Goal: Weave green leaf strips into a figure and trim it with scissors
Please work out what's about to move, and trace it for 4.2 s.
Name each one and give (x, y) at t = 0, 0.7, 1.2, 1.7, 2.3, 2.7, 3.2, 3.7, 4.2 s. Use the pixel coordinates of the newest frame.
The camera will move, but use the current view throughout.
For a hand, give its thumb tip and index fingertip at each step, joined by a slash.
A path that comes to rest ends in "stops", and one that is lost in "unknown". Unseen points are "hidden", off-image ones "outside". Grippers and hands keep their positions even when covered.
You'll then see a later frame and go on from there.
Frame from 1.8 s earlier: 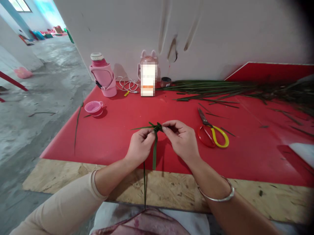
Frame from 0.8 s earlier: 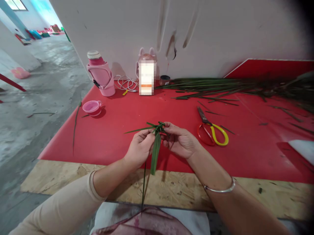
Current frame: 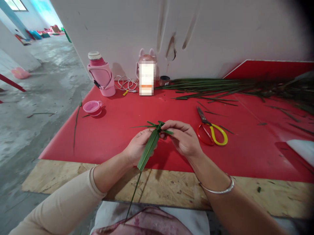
woven green leaf figure: (158, 129) (159, 132) (160, 132) (160, 133) (155, 128) (157, 133) (159, 134) (159, 133) (162, 135)
left hand: (158, 129)/(160, 136) (160, 132)/(162, 140) (160, 131)/(154, 140) (161, 132)/(157, 141) (154, 127)/(151, 136) (156, 135)/(157, 142) (157, 137)/(155, 144) (156, 136)/(157, 142) (159, 139)/(160, 146)
right hand: (165, 129)/(163, 128) (166, 131)/(162, 122) (162, 132)/(161, 126) (163, 131)/(163, 127) (182, 116)/(168, 129) (162, 133)/(160, 130) (161, 129)/(161, 128) (166, 134)/(158, 127) (164, 140)/(162, 132)

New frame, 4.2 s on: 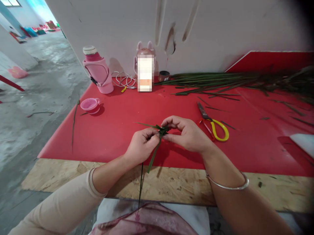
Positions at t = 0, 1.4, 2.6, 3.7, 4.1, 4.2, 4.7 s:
right hand: (163, 136)/(161, 128) (162, 130)/(162, 126) (161, 129)/(157, 121) (164, 129)/(156, 127) (164, 132)/(157, 127) (163, 134)/(157, 126) (165, 141)/(163, 132)

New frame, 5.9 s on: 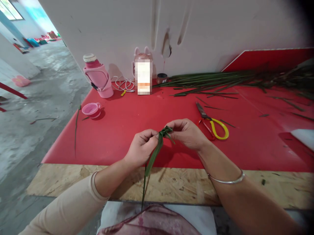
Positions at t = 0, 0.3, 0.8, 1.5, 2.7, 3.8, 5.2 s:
woven green leaf figure: (162, 134) (163, 135) (154, 127) (154, 129) (149, 124) (147, 125) (154, 133)
scissors with red and yellow handles: (208, 118) (208, 118) (208, 118) (208, 118) (210, 117) (193, 189) (182, 173)
left hand: (161, 134)/(160, 143) (162, 135)/(161, 144) (153, 129)/(154, 136) (153, 131)/(154, 137) (147, 125)/(138, 134) (144, 122)/(140, 131) (146, 130)/(143, 137)
right hand: (165, 136)/(166, 132) (166, 136)/(167, 134) (172, 120)/(169, 111) (157, 132)/(158, 137) (200, 122)/(203, 117) (206, 185)/(175, 188) (177, 177)/(170, 185)

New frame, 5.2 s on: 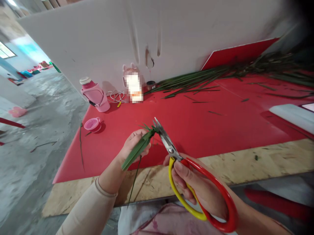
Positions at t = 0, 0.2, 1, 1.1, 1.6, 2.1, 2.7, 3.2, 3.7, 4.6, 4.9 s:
woven green leaf figure: (151, 133) (139, 126) (157, 132) (158, 132) (150, 128) (148, 127) (148, 127) (152, 129) (156, 134) (148, 128) (148, 125)
scissors with red and yellow handles: (176, 157) (182, 140) (180, 117) stops
left hand: (144, 132)/(143, 139) (141, 127)/(135, 137) (154, 133)/(150, 141) (154, 133)/(150, 141) (150, 129)/(151, 135) (148, 129)/(151, 133) (148, 129)/(150, 132) (148, 131)/(144, 139) (153, 132)/(152, 139) (148, 127)/(149, 132) (148, 126)/(150, 129)
right hand: (175, 163)/(173, 174) (175, 150)/(176, 153) (164, 129)/(155, 123) (163, 130)/(157, 125) (159, 127)/(155, 118) (153, 123)/(154, 125) (151, 127)/(150, 128) (158, 126)/(154, 121) (159, 132)/(157, 129) (149, 133)/(148, 130) (152, 129)/(151, 129)

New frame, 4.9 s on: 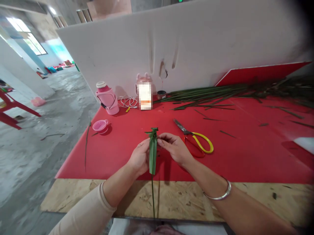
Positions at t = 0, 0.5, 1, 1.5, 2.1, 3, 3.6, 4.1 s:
woven green leaf figure: (154, 136) (155, 138) (162, 133) (161, 142) (159, 144) (158, 139) (155, 140) (156, 142)
left hand: (154, 138)/(156, 141) (161, 143)/(162, 147) (158, 144)/(155, 141) (159, 141)/(161, 137) (159, 139)/(160, 139) (153, 134)/(148, 126) (151, 135)/(147, 129) (151, 134)/(150, 132)
right hand: (157, 141)/(157, 141) (158, 143)/(155, 141) (165, 140)/(165, 137) (162, 144)/(160, 144) (158, 146)/(159, 147) (162, 145)/(163, 144) (163, 136)/(163, 139) (155, 146)/(158, 145)

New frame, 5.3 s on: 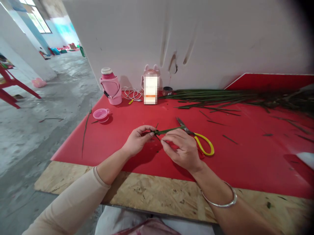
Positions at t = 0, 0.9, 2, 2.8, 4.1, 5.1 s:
woven green leaf figure: (158, 133) (156, 129) (149, 128) (157, 134) (153, 129) (160, 141)
left hand: (155, 133)/(155, 130) (160, 137)/(156, 123) (151, 126)/(146, 133) (157, 134)/(153, 139) (149, 129)/(150, 128) (156, 140)/(160, 144)
right hand: (166, 141)/(163, 141) (163, 131)/(161, 131) (157, 136)/(154, 145) (170, 130)/(169, 125) (173, 127)/(170, 127) (161, 137)/(162, 132)

